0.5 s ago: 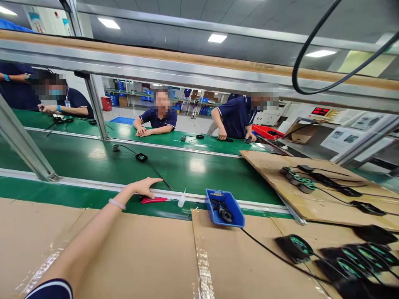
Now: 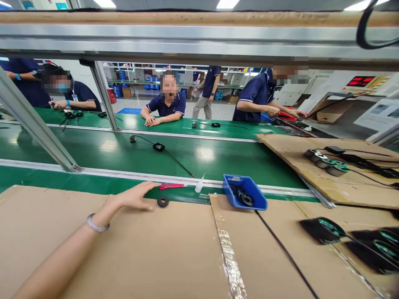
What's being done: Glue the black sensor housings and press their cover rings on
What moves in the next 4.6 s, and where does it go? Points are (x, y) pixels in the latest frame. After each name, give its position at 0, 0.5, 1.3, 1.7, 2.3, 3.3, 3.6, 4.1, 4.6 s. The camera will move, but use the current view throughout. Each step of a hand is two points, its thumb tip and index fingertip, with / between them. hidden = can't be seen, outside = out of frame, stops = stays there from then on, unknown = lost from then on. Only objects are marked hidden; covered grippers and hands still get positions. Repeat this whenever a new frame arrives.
black sensor housing with cable and circuit box: hidden outside (203, 298) (192, 270) (195, 244) (195, 243) (195, 243) (196, 249) (194, 249)
small white glue bottle: (199, 186) (199, 186) (199, 186) (199, 186) (199, 186) (199, 186) (201, 186) (240, 237) (236, 252)
black slotted cover ring: (163, 202) (166, 209) (167, 211) (167, 211) (167, 211) (167, 207) stops
left hand: (153, 208)/(162, 184) (166, 213)/(172, 203) outside/(209, 288) (204, 297)/(189, 260) (167, 223)/(167, 202) (171, 217)/(167, 194) (188, 264)/(180, 219) (195, 259)/(197, 239) (191, 258)/(199, 239)

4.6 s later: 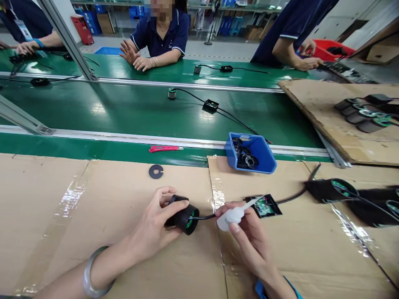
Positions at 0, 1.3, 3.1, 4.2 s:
black sensor housing with cable and circuit box: (183, 215) (181, 220) (182, 226) (181, 226)
small white glue bottle: (231, 218) (252, 256) hidden (239, 277)
left hand: (179, 221)/(189, 206) (191, 242)/(188, 208) (186, 241)/(191, 213) (185, 239)/(190, 213)
right hand: (232, 221)/(225, 207) (262, 262)/(247, 242) unknown

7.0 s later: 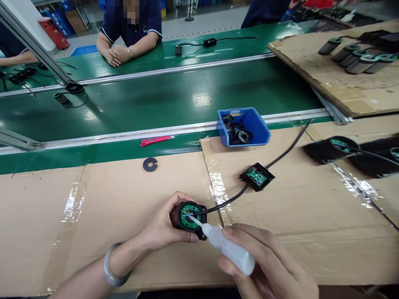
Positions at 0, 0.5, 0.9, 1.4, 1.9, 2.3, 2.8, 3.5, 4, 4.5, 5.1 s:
black sensor housing with cable and circuit box: (190, 218) (190, 217) (190, 217) (190, 217) (189, 216) (189, 216) (189, 216) (175, 199) stops
small white glue bottle: (247, 249) (230, 245) (230, 239) (229, 235) (228, 240) (227, 245) (226, 241) (225, 146) (189, 132) stops
black slotted cover ring: (150, 164) (150, 164) (150, 164) (150, 164) (150, 164) (150, 164) (150, 164) (150, 164) (149, 167) (151, 166) (171, 196)
left hand: (203, 247)/(193, 207) (202, 245)/(193, 207) (201, 246)/(193, 206) (202, 247)/(192, 206) (200, 246)/(193, 206) (201, 245)/(194, 206) (201, 244)/(193, 206) (183, 216)/(179, 191) (148, 175)/(146, 160) (151, 175)/(152, 162) (167, 206)/(175, 201)

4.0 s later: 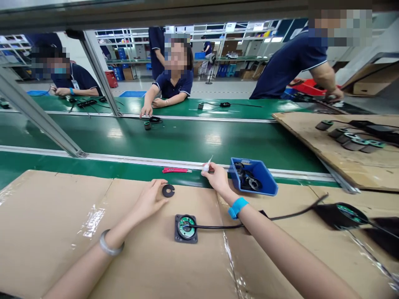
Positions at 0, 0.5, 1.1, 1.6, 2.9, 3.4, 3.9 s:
black slotted cover ring: (168, 191) (171, 191) (188, 223) (189, 223) (192, 223) (191, 221) (191, 224)
left hand: (167, 198)/(168, 184) (171, 199)/(174, 187) (185, 230)/(193, 227) (187, 233)/(196, 228) (201, 246)/(193, 237) (192, 214)/(198, 215) (200, 219)/(199, 227)
right hand: (200, 166)/(202, 166) (214, 216)/(212, 208) (219, 226)/(213, 226) (222, 228)/(214, 227) (214, 242)/(203, 240) (200, 242)/(189, 235) (192, 234)/(183, 235)

